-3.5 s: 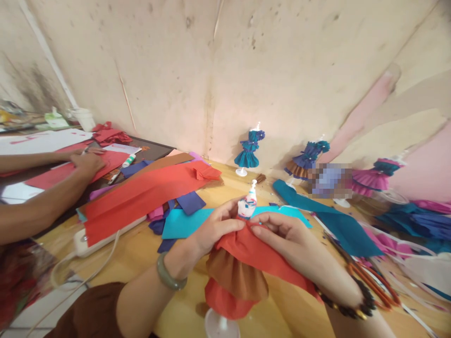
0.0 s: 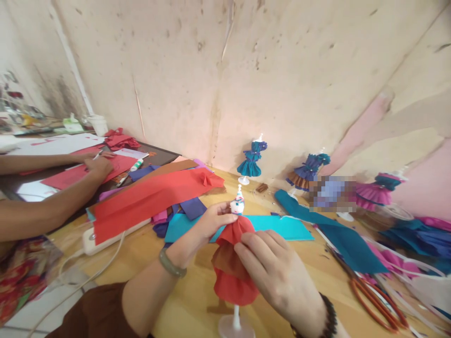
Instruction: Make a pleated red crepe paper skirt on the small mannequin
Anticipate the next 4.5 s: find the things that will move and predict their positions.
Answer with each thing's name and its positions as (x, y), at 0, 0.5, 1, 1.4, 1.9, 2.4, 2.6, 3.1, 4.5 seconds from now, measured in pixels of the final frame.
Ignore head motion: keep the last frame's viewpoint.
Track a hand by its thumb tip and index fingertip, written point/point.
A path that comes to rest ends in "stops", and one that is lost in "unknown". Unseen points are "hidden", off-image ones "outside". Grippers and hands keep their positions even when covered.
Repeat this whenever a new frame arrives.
small white mannequin with red and brown skirt tiers: (234, 261) (237, 268) (231, 271) (231, 273) (233, 276) (234, 276) stops
red crepe paper strip: (240, 233) (247, 248) (261, 270) (260, 273) (261, 274) (259, 268) stops
left hand: (240, 219)/(242, 205) (243, 222)/(230, 190) (241, 223)/(231, 190) (242, 225)/(232, 189) (247, 235)/(238, 190) (245, 233)/(238, 193) (246, 234)/(238, 194) (248, 233)/(238, 192) (248, 239)/(243, 195)
right hand: (245, 254)/(237, 256) (262, 220)/(256, 225) (249, 241)/(264, 254) (249, 240)/(255, 251) (256, 233)/(264, 253) (255, 239)/(261, 252) (254, 236)/(259, 252) (253, 234)/(251, 244) (250, 233)/(255, 241)

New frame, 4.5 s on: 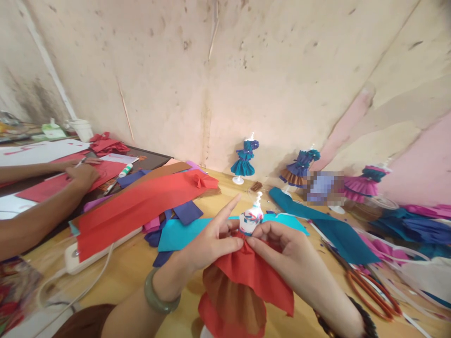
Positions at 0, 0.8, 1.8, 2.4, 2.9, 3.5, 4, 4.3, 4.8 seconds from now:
small white mannequin with red and brown skirt tiers: (235, 286) (237, 290) (238, 278) (272, 245) (265, 238) (268, 242) (265, 241) (265, 241) (269, 240)
red crepe paper strip: (254, 272) (258, 273) (250, 258) (286, 246) (284, 240) (291, 245) (290, 249) (284, 244) (288, 243)
left hand: (245, 244)/(237, 196) (249, 243)/(243, 200) (241, 233)/(238, 199) (280, 220)/(263, 170) (272, 216)/(266, 172) (278, 219)/(269, 173) (279, 221)/(268, 174) (279, 220)/(269, 175) (278, 220)/(277, 197)
right hand: (246, 237)/(252, 245) (248, 237)/(264, 245) (244, 228)/(249, 237) (286, 218)/(287, 222) (279, 214)/(280, 216) (282, 218)/(275, 222) (282, 218)/(278, 225) (283, 218)/(279, 224) (284, 216)/(282, 224)

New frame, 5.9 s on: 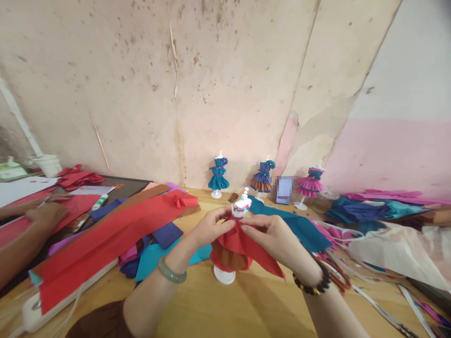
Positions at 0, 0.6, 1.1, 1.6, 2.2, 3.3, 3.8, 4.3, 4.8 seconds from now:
right hand: (242, 226)/(232, 226) (241, 225)/(237, 229) (241, 223)/(239, 229) (241, 220)/(241, 227) (241, 221)/(239, 226) (240, 225)/(238, 230) (240, 225)/(235, 228) stops

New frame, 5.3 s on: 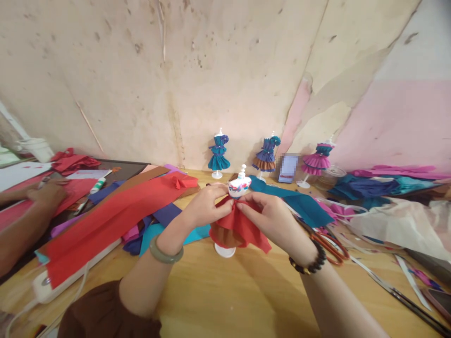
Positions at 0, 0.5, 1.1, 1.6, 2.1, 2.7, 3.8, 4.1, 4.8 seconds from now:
small white mannequin with red and brown skirt tiers: (232, 223) (224, 215) (217, 214) (222, 214) (226, 214) stops
red crepe paper strip: (244, 224) (231, 200) (222, 198) (228, 216) (232, 220) stops
left hand: (230, 201)/(238, 198) (225, 190)/(228, 194) (219, 185)/(219, 192) (225, 201)/(236, 195) (231, 203)/(240, 193) stops
right hand: (242, 204)/(236, 205) (226, 212)/(224, 193) (226, 214)/(217, 213) (234, 203)/(229, 193) (237, 204)/(239, 201) (236, 205)/(231, 205) (235, 202)/(231, 203) (235, 204)/(229, 203) (235, 202)/(235, 204)

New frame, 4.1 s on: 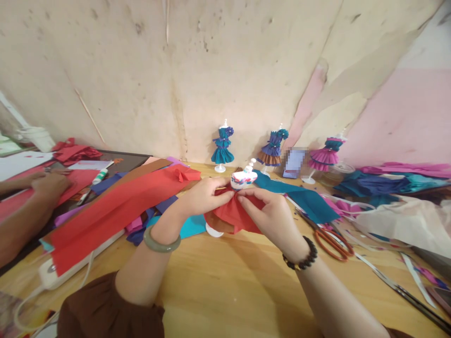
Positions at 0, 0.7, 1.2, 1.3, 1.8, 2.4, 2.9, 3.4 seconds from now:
left hand: (235, 193)/(246, 184) (235, 195)/(246, 185) (235, 196)/(242, 188) (233, 196)/(240, 189) (235, 194)/(239, 190) (231, 193)/(231, 193) (232, 193)/(233, 191) (232, 193)/(236, 189)

